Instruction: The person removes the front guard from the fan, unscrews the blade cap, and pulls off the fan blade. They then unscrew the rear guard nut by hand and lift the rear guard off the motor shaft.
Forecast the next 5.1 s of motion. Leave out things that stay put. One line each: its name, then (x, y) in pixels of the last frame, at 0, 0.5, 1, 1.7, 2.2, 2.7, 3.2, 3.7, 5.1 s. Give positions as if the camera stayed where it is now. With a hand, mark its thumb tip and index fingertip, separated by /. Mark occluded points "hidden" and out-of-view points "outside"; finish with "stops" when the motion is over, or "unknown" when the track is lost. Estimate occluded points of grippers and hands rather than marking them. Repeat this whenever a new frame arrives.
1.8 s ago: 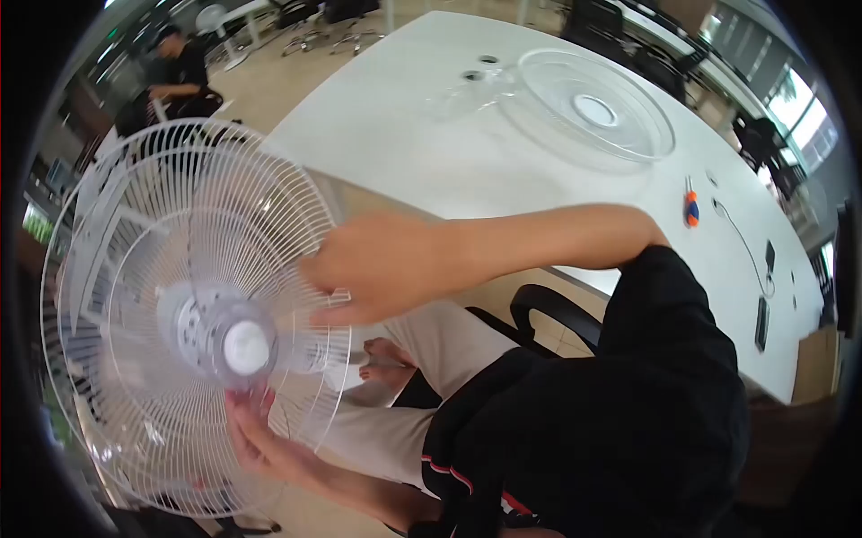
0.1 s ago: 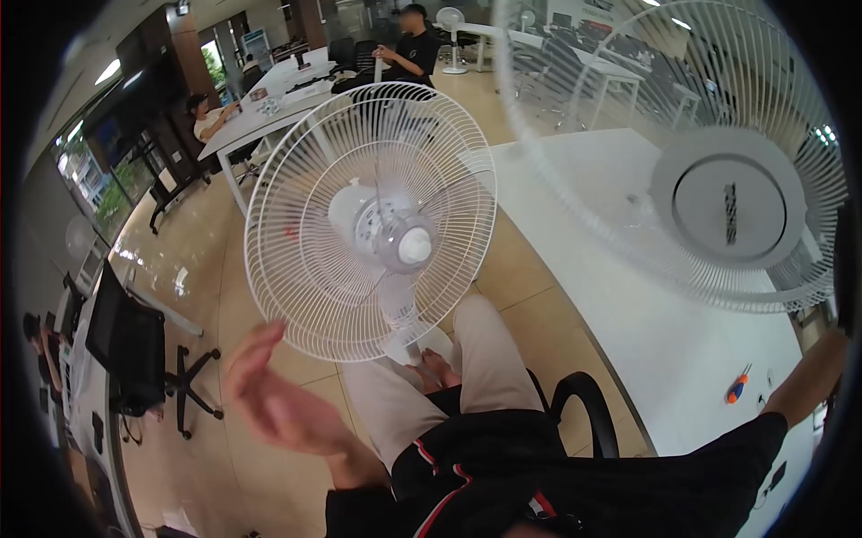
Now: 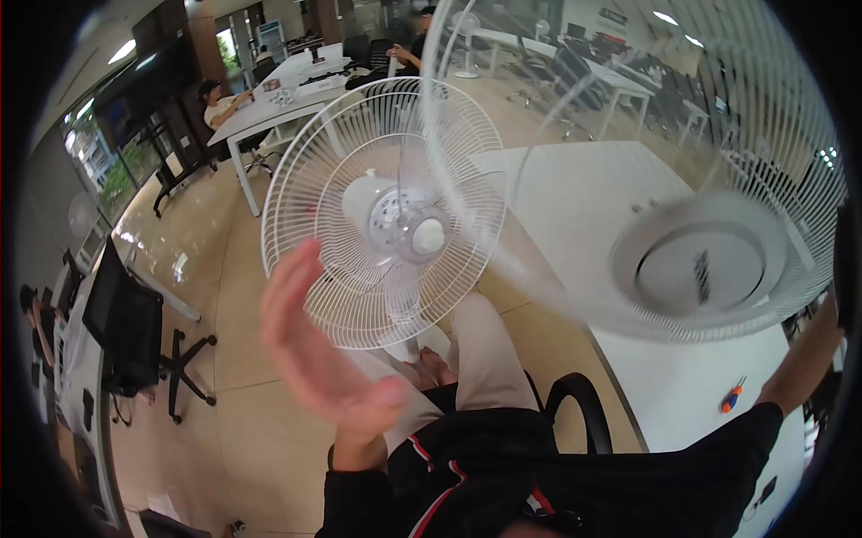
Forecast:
white Toshiba front fan guard: (653, 195) (408, 236) (405, 165) (419, 159) (417, 157) (415, 159) (415, 155) (431, 176) (425, 237)
left hand: (397, 371)/(288, 271) (291, 319)/(313, 296) (243, 313)/(264, 287) (274, 323)/(294, 305) (274, 325)/(281, 310) (272, 307)/(279, 297) (275, 304)/(280, 296) (278, 303)/(281, 299) (304, 315)/(288, 298)

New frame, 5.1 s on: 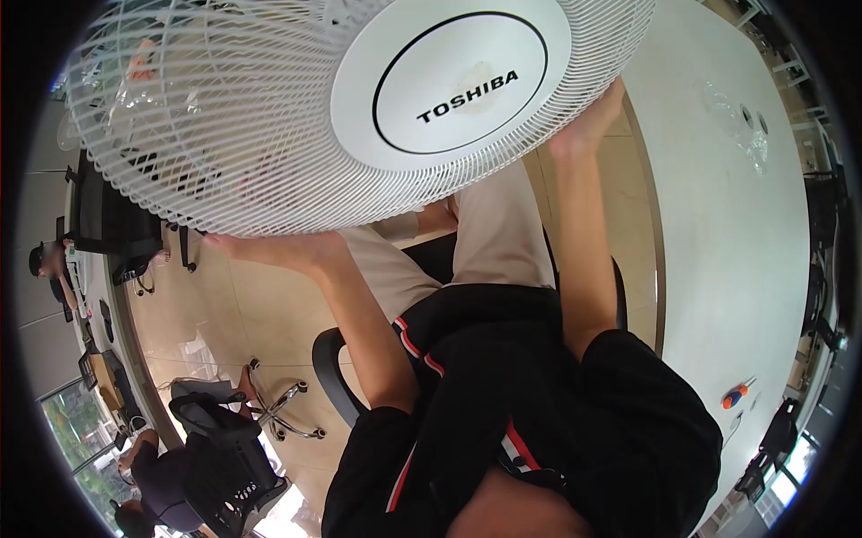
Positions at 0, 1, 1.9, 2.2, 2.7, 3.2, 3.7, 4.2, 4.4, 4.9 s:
white Toshiba front fan guard: (391, 81) (382, 92) (390, 80) (374, 91) (369, 91) (357, 68) (335, 60) (330, 63) (329, 66) (362, 94)
left hand: (205, 237)/(205, 186) (302, 199)/(318, 150) (254, 230)/(263, 187) (214, 213)/(219, 178) (227, 207)/(229, 186) (214, 210)/(223, 177) (99, 218)/(126, 159) (123, 171)/(135, 146) (116, 184)/(133, 150) (187, 218)/(194, 175)
right hand: (618, 68)/(586, 38) (556, 117)/(523, 85) (546, 118)/(514, 84) (543, 127)/(511, 96) (540, 142)/(503, 117) (634, 61)/(608, 36) (629, 60)/(598, 37) (628, 63)/(595, 43) (630, 68)/(598, 44) (619, 66)/(591, 41)

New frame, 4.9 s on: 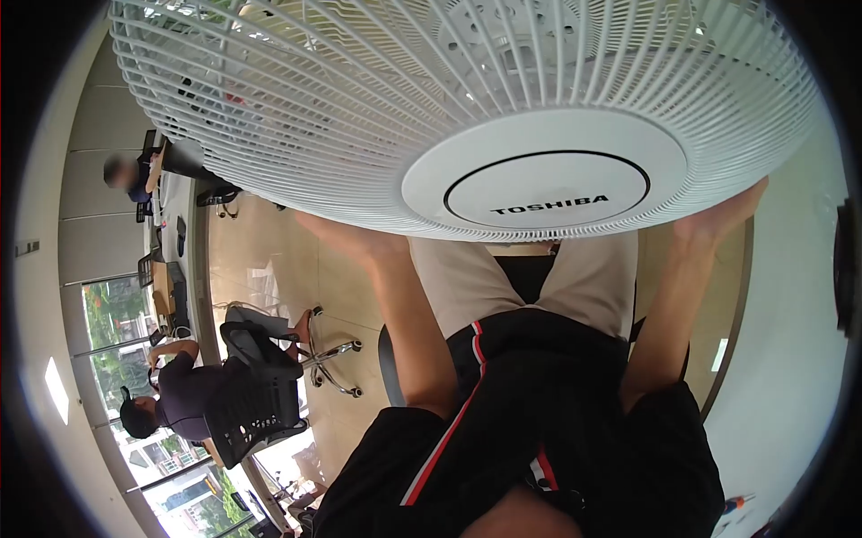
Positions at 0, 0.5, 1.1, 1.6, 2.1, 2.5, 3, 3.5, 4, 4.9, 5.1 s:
white Toshiba front fan guard: (505, 121) (443, 109) (572, 185) (624, 170) (602, 159) (553, 151) (537, 163) (571, 166) (809, 142) (626, 244) (597, 365)
left hand: (292, 194)/(305, 149) (308, 190)/(306, 156) (315, 188)/(331, 147) (410, 206)/(435, 150) (410, 198)/(434, 147) (485, 218)/(522, 199) (546, 238)/(544, 192) (534, 233)/(530, 184) (536, 241)/(535, 183) (452, 260)/(462, 204) (434, 276)/(449, 214)
right hand: (755, 157)/(735, 117) (757, 162)/(738, 121) (754, 153)/(735, 111) (710, 176)/(690, 135) (708, 174)/(689, 132) (704, 169)/(687, 130) (703, 172)/(687, 133) (702, 171)/(687, 135) (760, 144)/(731, 104) (693, 179)/(668, 140) (703, 201)/(664, 157)

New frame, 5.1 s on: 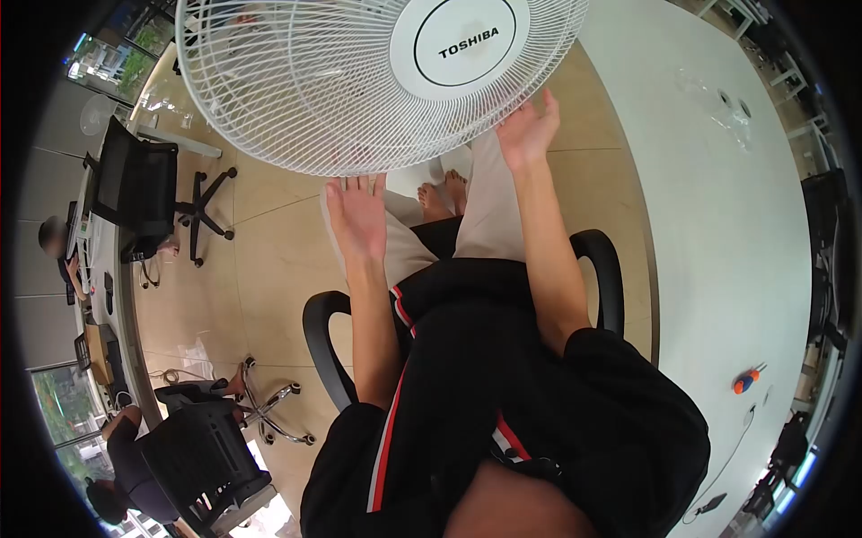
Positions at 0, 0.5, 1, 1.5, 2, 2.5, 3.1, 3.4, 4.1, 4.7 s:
white Toshiba front fan guard: (411, 47) (393, 37) stops
left hand: (326, 184)/(336, 150) (316, 194)/(332, 161) (264, 182)/(289, 137) (274, 176)/(280, 138) (274, 176)/(273, 173) (433, 99)/(387, 73) (446, 101)/(429, 74) (444, 101)/(423, 72) (436, 107)/(395, 75) (424, 127)/(374, 86)
right hand: (548, 89)/(508, 76) (576, 117)/(549, 107) (554, 73)/(537, 62) (529, 89)/(532, 75) (524, 88)/(527, 71) (524, 92)/(529, 74) (530, 101)/(533, 84) (531, 100)/(535, 86) (530, 103)/(543, 91) (537, 91)/(534, 79)

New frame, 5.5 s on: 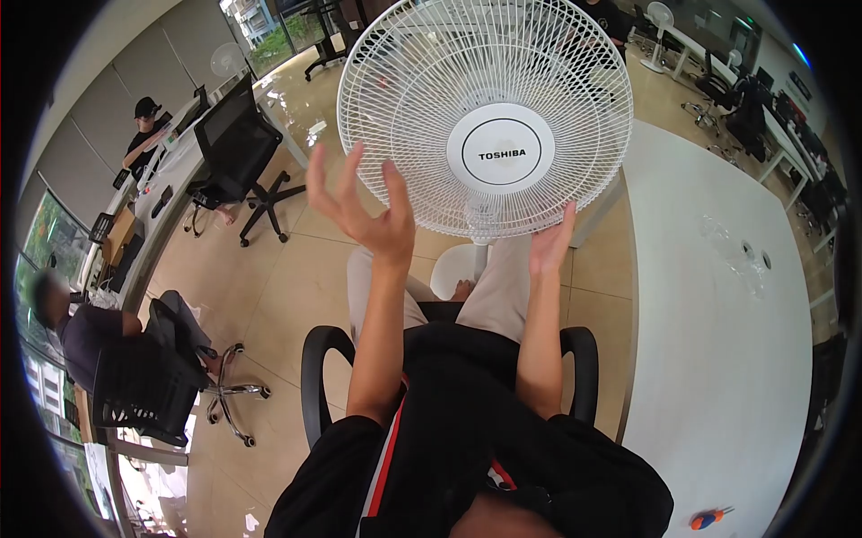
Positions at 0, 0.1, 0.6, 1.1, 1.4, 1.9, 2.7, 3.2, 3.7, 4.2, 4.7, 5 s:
left hand: (387, 165)/(363, 145) (372, 160)/(338, 140) (402, 135)/(355, 100) (300, 165)/(287, 153) (367, 202)/(369, 199) (451, 265)/(448, 260) (465, 282)/(463, 285) (474, 279)/(473, 281) (470, 280)/(469, 282) (466, 277)/(466, 278) (453, 258)/(455, 259) (447, 253)/(452, 256)
right hand: (573, 202)/(564, 191) (570, 204)/(563, 194) (565, 228)/(570, 224) (581, 242)/(583, 234) (503, 231)/(509, 224) (499, 240)/(507, 231) (494, 228)/(505, 222) (482, 222)/(491, 217) (492, 232)/(504, 218) (516, 227)/(512, 223) (512, 241)/(516, 233) (502, 242)/(513, 231)

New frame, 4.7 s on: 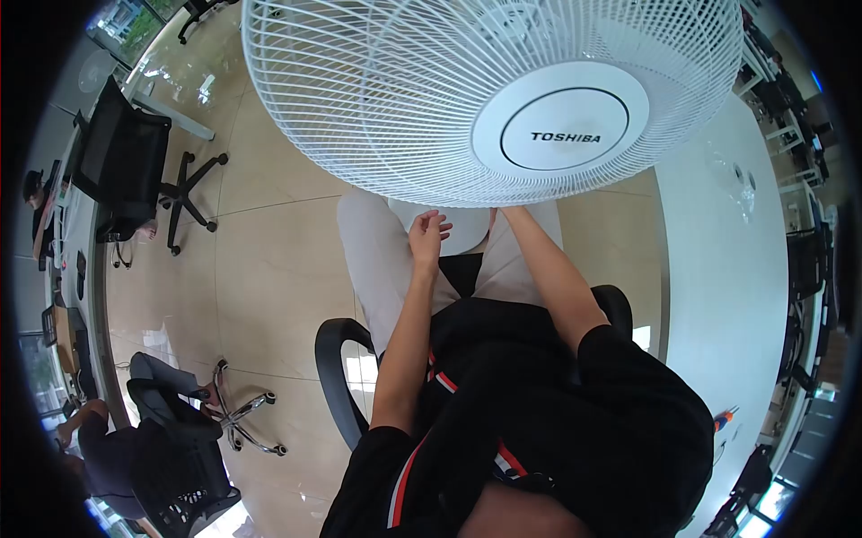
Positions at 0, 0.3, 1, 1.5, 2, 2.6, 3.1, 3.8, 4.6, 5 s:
left hand: (438, 215)/(437, 212) (430, 213)/(432, 210) (302, 199)/(297, 168) (324, 165)/(291, 136) (349, 177)/(266, 156) (519, 195)/(491, 134) (520, 222)/(481, 144) (402, 265)/(338, 209) (374, 227)/(299, 206) (403, 201)/(398, 180)
right hand: (489, 168)/(489, 156) (491, 181)/(498, 164) (642, 183)/(627, 162) (659, 192)/(651, 165) (690, 191)/(686, 167) (729, 219)/(752, 161) (593, 222)/(635, 174) (547, 224)/(618, 161) (681, 204)/(708, 170) (654, 182)/(647, 165)

